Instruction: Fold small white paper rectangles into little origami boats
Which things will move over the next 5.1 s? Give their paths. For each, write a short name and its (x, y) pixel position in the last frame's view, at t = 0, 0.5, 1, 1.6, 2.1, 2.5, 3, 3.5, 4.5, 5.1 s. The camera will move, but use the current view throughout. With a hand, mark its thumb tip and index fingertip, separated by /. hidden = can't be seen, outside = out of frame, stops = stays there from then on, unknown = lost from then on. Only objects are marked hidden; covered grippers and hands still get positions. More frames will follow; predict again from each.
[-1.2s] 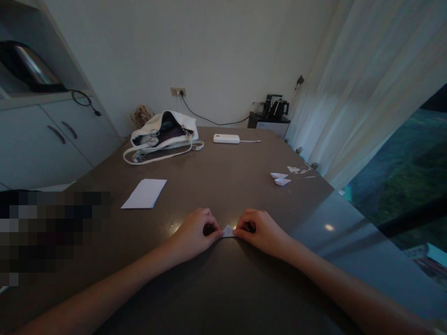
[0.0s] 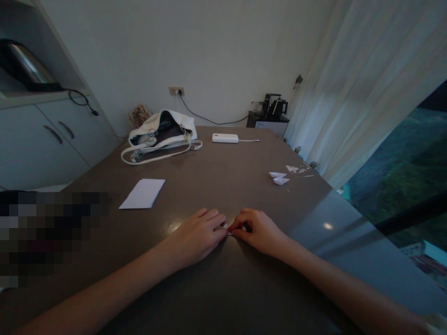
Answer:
left hand: (224, 234)/(225, 235) (223, 234)/(228, 238) (222, 234)/(226, 240) (210, 239)/(217, 241) (221, 241)/(218, 237) (223, 235)/(219, 235) (223, 233)/(227, 227) (228, 232)/(229, 227) (229, 233)/(228, 226) (229, 227)/(226, 226)
right hand: (234, 232)/(230, 231) (234, 232)/(231, 232) (231, 234)/(231, 232) (236, 234)/(233, 230) (237, 234)/(234, 232) (235, 238)/(233, 230) (231, 236)/(229, 230) (229, 230)/(226, 224) (235, 229)/(232, 230) (229, 231)/(227, 222)

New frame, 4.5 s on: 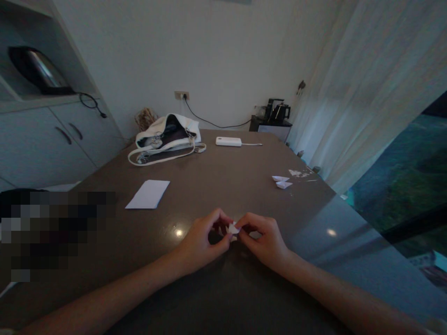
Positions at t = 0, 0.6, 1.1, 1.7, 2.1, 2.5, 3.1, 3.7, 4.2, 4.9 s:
left hand: (232, 235)/(232, 228) (233, 229)/(230, 228) (234, 227)/(232, 227) (232, 229)/(231, 227) (231, 228)/(231, 230) (232, 228)/(231, 229) (231, 226)/(231, 229) (229, 225)/(234, 228) (231, 229)/(223, 229) (232, 227)/(228, 225)
right hand: (238, 231)/(236, 232) (233, 233)/(231, 224) (229, 236)/(235, 243) (229, 237)/(238, 243) (232, 231)/(230, 228) (232, 228)/(232, 229) (233, 228)/(231, 230) (238, 220)/(239, 223) (240, 219)/(242, 222) (233, 228)/(234, 230)

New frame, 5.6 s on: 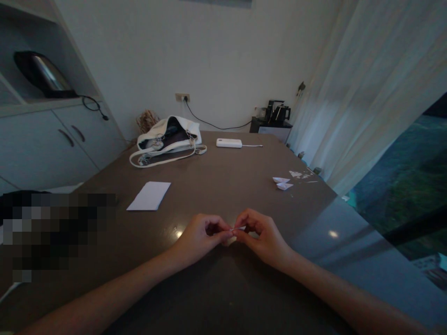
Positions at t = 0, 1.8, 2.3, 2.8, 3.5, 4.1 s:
right hand: (234, 232)/(237, 231) (233, 222)/(237, 232) (234, 222)/(237, 232) (232, 224)/(236, 234) (231, 230)/(233, 237) (236, 223)/(233, 223)

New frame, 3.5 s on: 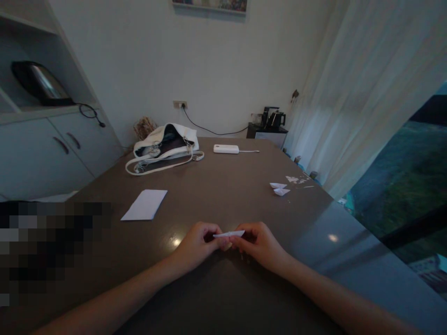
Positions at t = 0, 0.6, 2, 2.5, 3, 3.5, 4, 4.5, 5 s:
left hand: (231, 239)/(225, 249) (228, 234)/(224, 249) (232, 240)/(231, 239) (232, 238)/(229, 244) (231, 237)/(228, 242) (229, 233)/(236, 235) (230, 239)/(234, 238) (231, 241)/(231, 241) (229, 240)/(232, 244)
right hand: (229, 239)/(231, 246) (233, 232)/(230, 232) (232, 240)/(231, 226) (232, 239)/(238, 233) (232, 240)/(227, 231) (235, 237)/(229, 235) (235, 235)/(230, 234) (233, 240)/(229, 238) (229, 238)/(227, 232)

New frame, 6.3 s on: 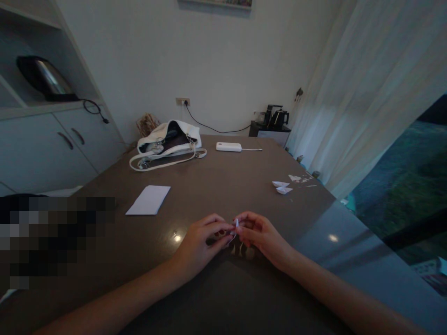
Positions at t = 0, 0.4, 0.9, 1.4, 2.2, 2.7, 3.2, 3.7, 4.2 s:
white origami paper boat: (235, 229) (229, 228) (227, 227) (227, 225) (232, 233) (231, 248) (231, 246) (229, 236) (249, 212)
left hand: (231, 236)/(237, 232) (225, 229)/(231, 227) (223, 227)/(227, 228) (224, 227)/(226, 226) (228, 237)/(228, 239) (224, 266)/(221, 241) (222, 263)/(225, 248) (220, 240)/(225, 236) (218, 233)/(226, 225)
right hand: (236, 229)/(235, 223) (244, 220)/(233, 217) (244, 222)/(230, 217) (243, 224)/(232, 217) (236, 229)/(233, 223) (238, 238)/(237, 234) (242, 247)/(239, 244) (240, 235)/(239, 235) (262, 212)/(260, 214)

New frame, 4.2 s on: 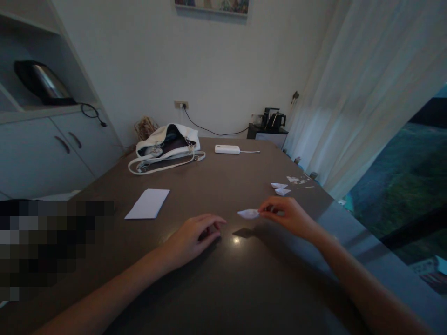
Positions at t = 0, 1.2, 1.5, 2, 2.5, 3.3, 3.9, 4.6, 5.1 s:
white origami paper boat: (249, 214) (284, 198) stops
white paper rectangle: (148, 204) (148, 204) (148, 204) (148, 204) (148, 204) (146, 203) (168, 192) (218, 233) (218, 229)
left hand: (218, 235)/(226, 227) (217, 239)/(224, 241) (217, 240)/(224, 242) (215, 238)/(222, 241) (163, 215)/(168, 199) (140, 214)/(146, 210) (171, 190)/(175, 188) (217, 226)/(216, 216) (213, 224)/(213, 225)
right hand: (261, 214)/(259, 216) (294, 198)/(291, 198) (294, 199)/(291, 198) (302, 192)/(298, 189) (304, 188)/(300, 185) (304, 188)/(299, 185) (287, 187)/(285, 184) (231, 231)/(236, 232) (234, 224)/(236, 221)

